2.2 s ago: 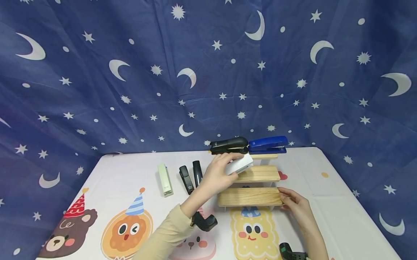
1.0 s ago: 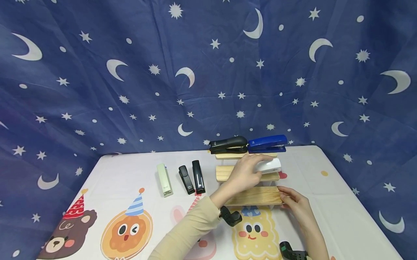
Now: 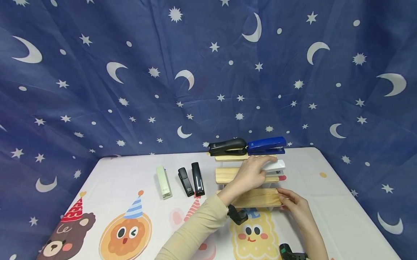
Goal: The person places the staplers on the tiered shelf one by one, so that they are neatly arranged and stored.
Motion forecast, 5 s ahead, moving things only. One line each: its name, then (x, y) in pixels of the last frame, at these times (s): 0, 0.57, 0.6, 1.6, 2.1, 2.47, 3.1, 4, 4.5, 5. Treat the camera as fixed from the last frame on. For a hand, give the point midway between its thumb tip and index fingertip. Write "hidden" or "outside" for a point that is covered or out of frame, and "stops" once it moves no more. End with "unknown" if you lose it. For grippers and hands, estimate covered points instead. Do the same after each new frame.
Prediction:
left hand: (269, 166) (269, 165) (269, 165) (256, 167) (251, 166) (244, 168) (216, 171) (174, 173) (161, 175) (161, 176)

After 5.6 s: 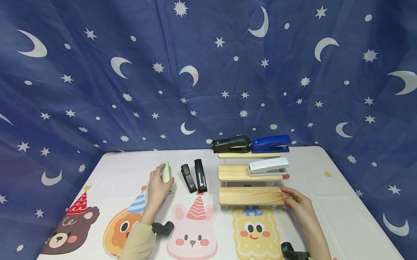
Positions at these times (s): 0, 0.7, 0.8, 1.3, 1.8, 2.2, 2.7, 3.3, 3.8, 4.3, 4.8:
pale green stapler: (167, 176) (164, 178) (163, 178) (162, 178) (164, 176) (169, 175) (176, 173) (188, 172) (198, 169) (209, 167) (216, 168)
left hand: (168, 171) (163, 175) (162, 175) (161, 177) (163, 175) (168, 174) (175, 172) (187, 172) (197, 169) (206, 167) (213, 168)

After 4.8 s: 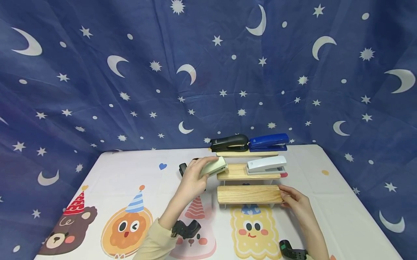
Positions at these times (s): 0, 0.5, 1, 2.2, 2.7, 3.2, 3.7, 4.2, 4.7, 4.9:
pale green stapler: (214, 167) (222, 167) (229, 167) (231, 166) (230, 166) stops
left hand: (211, 167) (220, 166) (227, 167) (229, 165) (227, 164) (218, 164) (205, 167) (189, 172) (184, 174) (184, 174)

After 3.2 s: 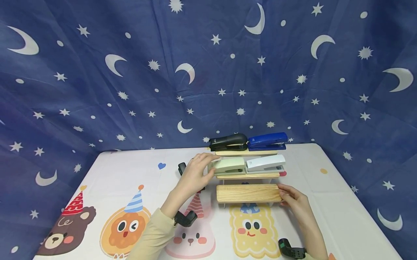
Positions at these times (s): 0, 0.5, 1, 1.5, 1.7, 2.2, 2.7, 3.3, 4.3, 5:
matte black stapler: (182, 168) (182, 168) (182, 168) (182, 168) (182, 168) (182, 174) (183, 172) (180, 173) (175, 174) (169, 171)
left hand: (217, 163) (204, 166) (188, 172) (183, 174) (183, 173) (185, 173) (186, 173) (183, 174) (175, 176) (172, 172)

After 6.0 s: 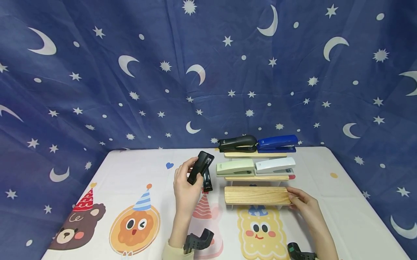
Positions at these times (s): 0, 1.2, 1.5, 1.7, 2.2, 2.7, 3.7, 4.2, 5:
matte black stapler: (200, 168) (245, 179) (255, 183) (260, 185) (269, 190) stops
left hand: (197, 167) (243, 180) (251, 183) (256, 185) (267, 187) (271, 189) (268, 187) (258, 189) (232, 187)

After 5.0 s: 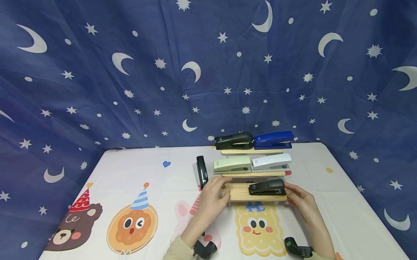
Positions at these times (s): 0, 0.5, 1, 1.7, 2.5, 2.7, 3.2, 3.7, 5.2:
glossy black stapler: (203, 172) (203, 172) (203, 172) (202, 171) (203, 171) (202, 171) (200, 173) (197, 176) (203, 190)
left hand: (229, 184) (209, 181) (201, 172) (201, 166) (203, 165) (203, 165) (199, 167) (197, 172) (202, 190)

